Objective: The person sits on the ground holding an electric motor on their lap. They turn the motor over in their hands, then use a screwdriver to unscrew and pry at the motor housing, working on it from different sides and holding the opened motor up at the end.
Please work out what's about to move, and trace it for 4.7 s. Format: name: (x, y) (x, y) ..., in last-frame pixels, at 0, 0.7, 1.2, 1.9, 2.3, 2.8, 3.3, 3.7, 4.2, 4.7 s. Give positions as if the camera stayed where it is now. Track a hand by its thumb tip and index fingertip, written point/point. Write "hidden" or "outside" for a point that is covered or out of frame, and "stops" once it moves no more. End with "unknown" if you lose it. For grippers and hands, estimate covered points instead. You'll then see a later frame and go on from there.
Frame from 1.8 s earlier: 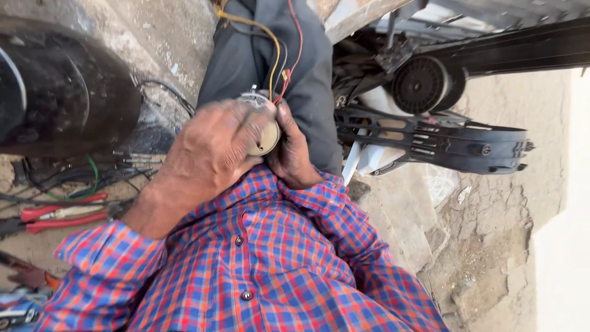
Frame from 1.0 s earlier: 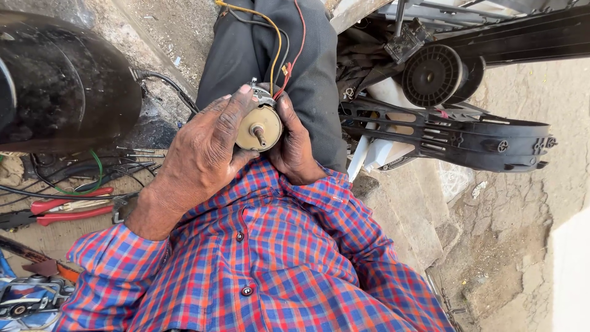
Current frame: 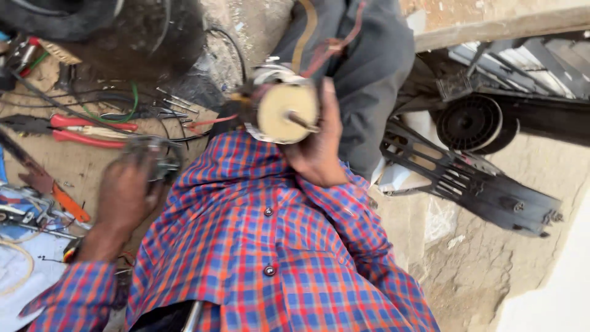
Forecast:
electric motor with wires: (279, 106) (299, 132) (288, 124) (291, 112) (303, 119) (315, 119) (335, 93) (325, 99) (314, 97) (318, 85)
silver metal motor end cover: (159, 159) (330, 158) (364, 150) (455, 123) (469, 102) (511, 76) outside (361, 71) (328, 95) (327, 91)
left hand: (162, 180)/(154, 144) (290, 190)/(361, 113) (297, 183)/(325, 90) (326, 160)/(330, 76) (300, 186)/(388, 75) (311, 186)/(401, 73) (339, 167)/(339, 21) (300, 84)/(313, 54) (295, 70)/(315, 52) (264, 85)/(273, 36)
right hand: (332, 82)/(294, 78) (334, 90)/(288, 96) (337, 89)/(284, 84) (346, 83)/(284, 74) (351, 83)/(298, 80) (365, 85)/(313, 72) (394, 85)/(322, 63) (371, 96)/(324, 66) (358, 88)/(317, 77) (374, 76)/(337, 56)

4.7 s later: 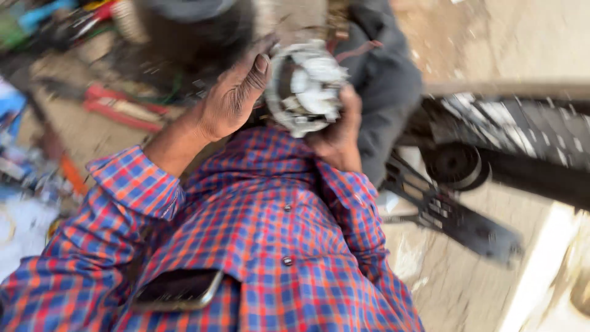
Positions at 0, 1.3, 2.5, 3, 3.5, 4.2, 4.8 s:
electric motor with wires: (302, 88) (276, 78) (300, 84) (294, 88) (292, 82) (294, 76) (296, 77)
silver metal motor end cover: (309, 88) (279, 76) (308, 83) (301, 86) (297, 81) (296, 74) (297, 75)
red-handled pliers: (106, 101) (212, 153) (105, 146) (120, 151) stops
left hand: (259, 65)/(272, 34) (212, 178)/(208, 117) (110, 159)/(75, 127) (199, 115)/(202, 113) (228, 101)/(221, 100) (276, 104)/(273, 106) (284, 115)/(278, 115)
right hand: (347, 87)/(321, 68) (301, 69)/(279, 43) (345, 83)/(317, 63) (335, 91)/(311, 69) (328, 81)/(302, 61) (316, 78)/(293, 62) (316, 80)/(300, 56)

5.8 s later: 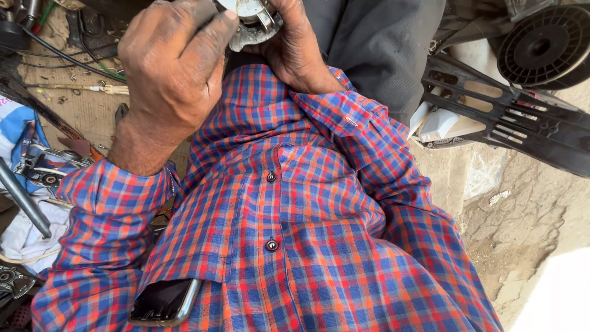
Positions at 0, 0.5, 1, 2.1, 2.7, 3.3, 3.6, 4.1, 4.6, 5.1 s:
electric motor with wires: (247, 18) (252, 27) (248, 11) outside outside outside outside outside outside outside
silver metal motor end cover: (247, 13) (252, 22) (248, 6) outside outside outside outside outside outside outside
green and yellow screwdriver: hidden hidden hidden hidden hidden outside outside outside (81, 136) (216, 39)
left hand: (219, 36)/(225, 22) (224, 36)/(235, 18) (216, 56)/(211, 39) (140, 111)/(130, 92) (147, 142)/(113, 134) outside outside unknown

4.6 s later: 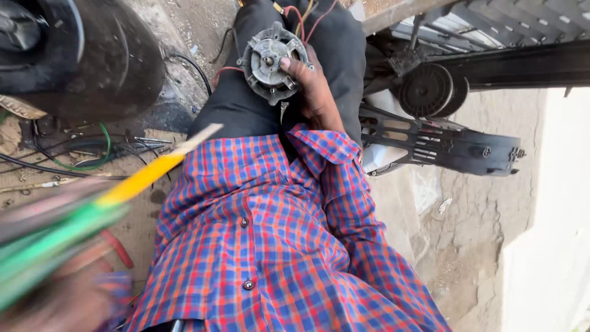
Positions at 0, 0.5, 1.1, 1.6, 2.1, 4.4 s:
green and yellow screwdriver: (111, 201) (202, 113) (206, 104) (221, 103) (214, 101) (175, 102)
left hand: (141, 191)/(30, 203) (197, 127)/(148, 106) (196, 123)/(165, 94) (207, 131)/(213, 100) (204, 114)/(200, 78) (146, 133)/(153, 96)
right hand: (286, 64)/(284, 38) (276, 63)/(285, 34) (275, 62)/(286, 31) (267, 63)/(286, 29) (270, 63)/(285, 29) unknown

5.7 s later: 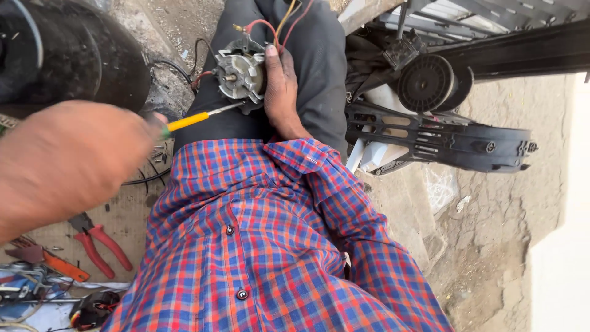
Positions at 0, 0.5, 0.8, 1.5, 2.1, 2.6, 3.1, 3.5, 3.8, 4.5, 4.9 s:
electric motor with wires: (244, 74) (245, 72) (245, 70) (244, 66) (242, 72) (240, 74) (238, 71) (240, 70) (240, 70) (242, 67) (232, 68)
green and yellow screwdriver: (166, 128) (169, 120) (170, 122) (140, 118) (171, 117) (163, 118) (153, 127) (168, 118) (155, 128) (163, 113) (172, 97)
left hand: (148, 152)/(152, 123) (145, 145)/(157, 113) (149, 149)/(148, 133) (146, 108)/(135, 97) (149, 146)/(148, 122) (126, 144)/(143, 110) (133, 141)/(140, 109) (138, 158)/(149, 130) (144, 139)/(146, 125) (146, 136)/(141, 116) (139, 123)/(144, 108)
right hand: (273, 43)/(266, 37) (277, 41)/(271, 31) (278, 40)/(269, 32) (283, 46)/(268, 41) (277, 47)/(272, 38) (273, 47)/(272, 32) (270, 43)/(269, 29) (272, 44)/(273, 31) (271, 44)/(272, 30) (271, 40)/(277, 27) (264, 40)/(272, 29)

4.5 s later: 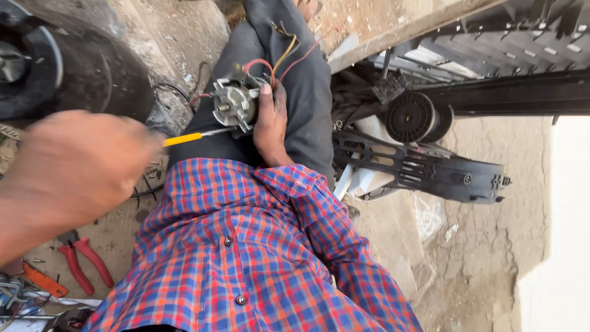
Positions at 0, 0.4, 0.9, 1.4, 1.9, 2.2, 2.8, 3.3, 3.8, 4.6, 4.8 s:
electric motor with wires: (237, 102) (229, 102) (226, 94) (226, 95) (224, 92) (228, 91) (229, 91) (230, 89) (235, 92) (267, 76) (269, 76)
silver metal motor end cover: (231, 104) (225, 104) (223, 94) (221, 94) (220, 92) (224, 91) (225, 90) (225, 89) (231, 92) (267, 72) (269, 73)
green and yellow screwdriver: (162, 143) (171, 126) (156, 127) (158, 129) (152, 119) (137, 118) (141, 127) (137, 128) (145, 133) (133, 247) (134, 246)
left hand: (145, 163)/(142, 145) (138, 149)/(144, 135) (126, 136)/(136, 109) (129, 142)/(144, 117) (120, 133)/(131, 104) (129, 115)/(125, 107) (133, 132)/(130, 112) (128, 134)/(130, 107) (145, 137)/(143, 119) (140, 254)/(124, 244) (143, 246)/(123, 240)
right hand: (264, 82)/(271, 69) (258, 81)/(267, 70) (256, 79)/(263, 71) (255, 79)/(264, 73) (254, 78)/(261, 70) (258, 77)/(262, 69) (260, 77)/(263, 69) (261, 76)/(266, 70) (268, 66)/(276, 57) (295, 53)/(271, 43) (298, 54)/(276, 43)

